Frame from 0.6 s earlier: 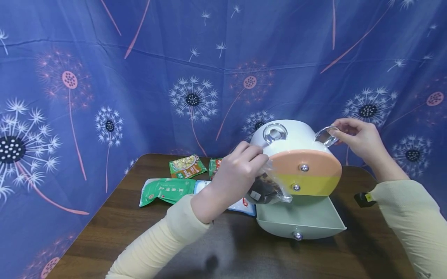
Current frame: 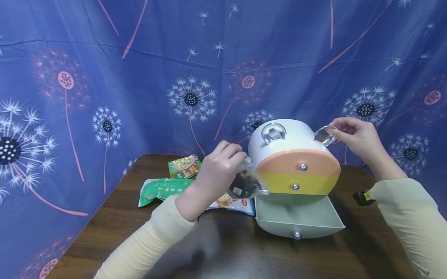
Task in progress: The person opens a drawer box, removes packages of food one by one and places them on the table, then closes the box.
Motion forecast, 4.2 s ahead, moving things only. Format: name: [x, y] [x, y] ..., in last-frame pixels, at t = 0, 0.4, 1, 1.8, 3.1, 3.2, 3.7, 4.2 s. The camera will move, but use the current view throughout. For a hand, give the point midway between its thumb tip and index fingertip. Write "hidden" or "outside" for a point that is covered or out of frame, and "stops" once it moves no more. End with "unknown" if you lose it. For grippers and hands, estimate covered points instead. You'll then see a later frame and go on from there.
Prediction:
clear vacuum pack of red food: [246, 182] [233, 178] [218, 178] [198, 182] [183, 196] [183, 197] [180, 203] [174, 206]
left hand: [247, 157] [236, 155] [216, 156] [197, 162] [181, 181] [180, 182] [172, 187] [166, 193]

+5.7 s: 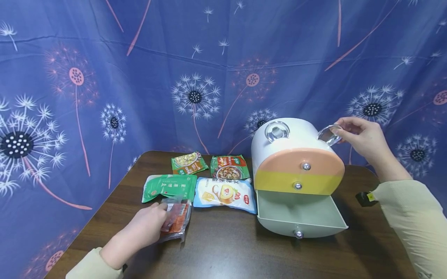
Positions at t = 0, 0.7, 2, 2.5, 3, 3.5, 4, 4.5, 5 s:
clear vacuum pack of red food: [171, 222] [171, 221] [170, 222] [153, 215] stops
left hand: [164, 227] [167, 234] [175, 223] [180, 210] [189, 202] [201, 197] [212, 197] [222, 198] [231, 201]

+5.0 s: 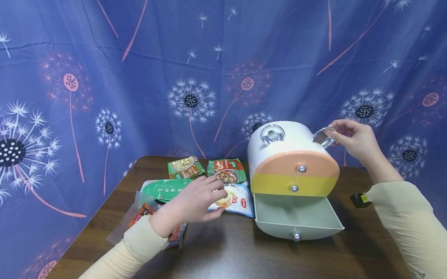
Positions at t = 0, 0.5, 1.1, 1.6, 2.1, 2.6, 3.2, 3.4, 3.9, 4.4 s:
left hand: [228, 205] [241, 209] [257, 214] [270, 220] [283, 226] [295, 233] [315, 248] [319, 250] [316, 248] [313, 244]

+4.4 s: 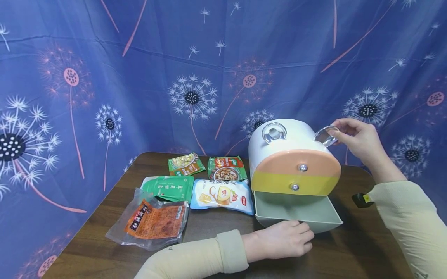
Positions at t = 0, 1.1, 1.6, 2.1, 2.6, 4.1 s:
pale green drawer: [298, 215] [295, 208] [293, 205] [292, 202] [291, 201] hidden
left hand: [313, 244] [308, 232] [306, 225] [304, 221] [303, 217] unknown

